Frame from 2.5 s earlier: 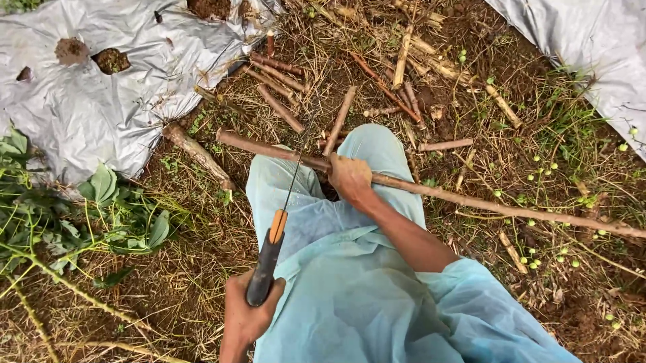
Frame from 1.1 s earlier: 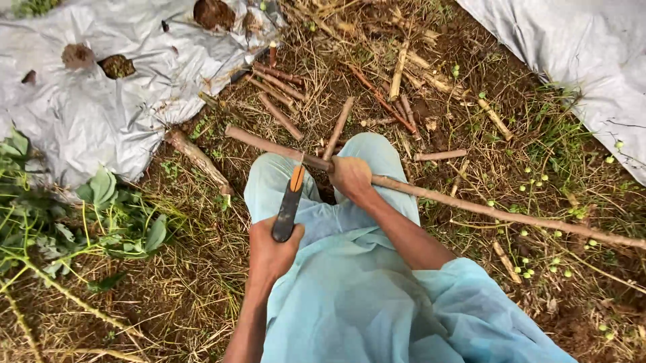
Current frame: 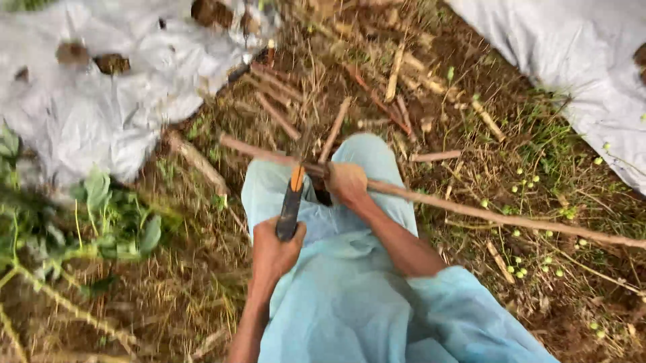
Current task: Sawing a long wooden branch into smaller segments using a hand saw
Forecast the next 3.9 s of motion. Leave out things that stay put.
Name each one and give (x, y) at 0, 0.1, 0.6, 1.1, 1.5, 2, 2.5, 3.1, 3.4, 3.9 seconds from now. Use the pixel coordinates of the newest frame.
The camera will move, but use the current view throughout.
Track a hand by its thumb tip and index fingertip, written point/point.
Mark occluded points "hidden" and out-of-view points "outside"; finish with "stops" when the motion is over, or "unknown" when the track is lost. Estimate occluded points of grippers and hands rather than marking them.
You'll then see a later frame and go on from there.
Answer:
hand saw with black and orange handle: (297, 179) (296, 185) (303, 187) (270, 211) (266, 209) (231, 189) (288, 220) (314, 205) (316, 207) (314, 214)
long wooden branch: (429, 200) (431, 201) (439, 208) (471, 209) (476, 212) (443, 206) (436, 206) stops
left hand: (300, 227)/(290, 242) (297, 232)/(283, 249) (305, 233)/(293, 250) (269, 283)/(265, 290) (269, 278)/(265, 284) (253, 273)/(247, 272) (297, 282)/(286, 291) (315, 279)/(306, 286) (317, 281)/(309, 287) (313, 291)/(305, 303)
right hand: (327, 175)/(333, 174) (330, 177)/(338, 178) (338, 181)/(340, 177) (338, 169)/(343, 165) (370, 186)/(384, 178) (318, 170)/(329, 166) (325, 174)/(335, 176) (327, 172)/(336, 179) stops

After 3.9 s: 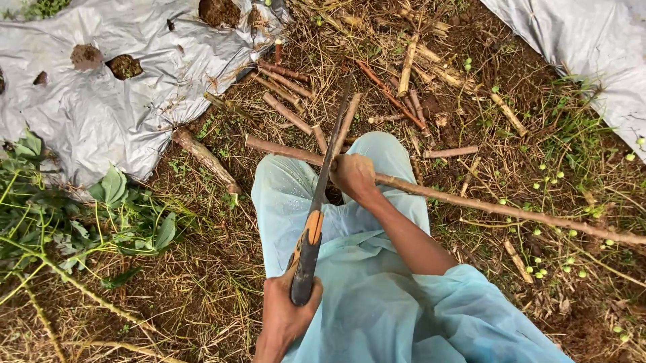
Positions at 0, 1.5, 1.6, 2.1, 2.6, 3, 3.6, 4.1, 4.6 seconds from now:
hand saw with black and orange handle: (318, 207) (315, 187) (316, 186) (306, 225) (317, 193) (305, 227) (317, 195) (304, 215) (312, 199)
long wooden branch: (444, 196) (446, 206) (447, 207) (446, 203) (444, 211) (443, 201) (443, 199) (440, 187) (442, 185)
left hand: (317, 284)/(309, 295) (312, 243)/(302, 256) (312, 243)/(304, 255) (306, 293)/(291, 310) (315, 250)/(304, 265) (305, 296)/(293, 311) (313, 249)/(303, 265) (310, 280)/(299, 295) (311, 255)/(301, 272)

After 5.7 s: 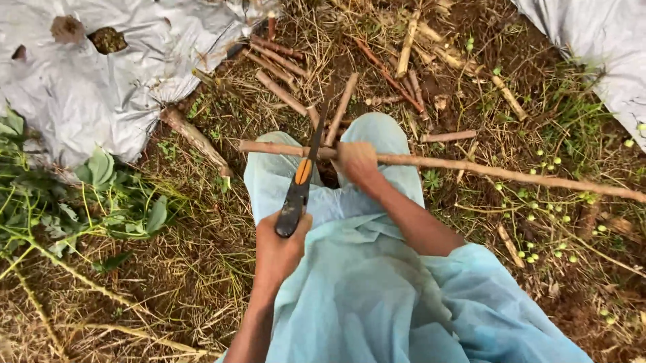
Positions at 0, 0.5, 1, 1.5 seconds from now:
hand saw with black and orange handle: (305, 167) (304, 165) (310, 168) (294, 184)
left hand: (312, 217)/(305, 234) (315, 210)/(307, 231) (327, 219)/(315, 241) (306, 245)/(299, 266)
right hand: (340, 157)/(346, 157) (324, 162)/(332, 158) (329, 154)/(338, 155) (323, 160)/(329, 157)

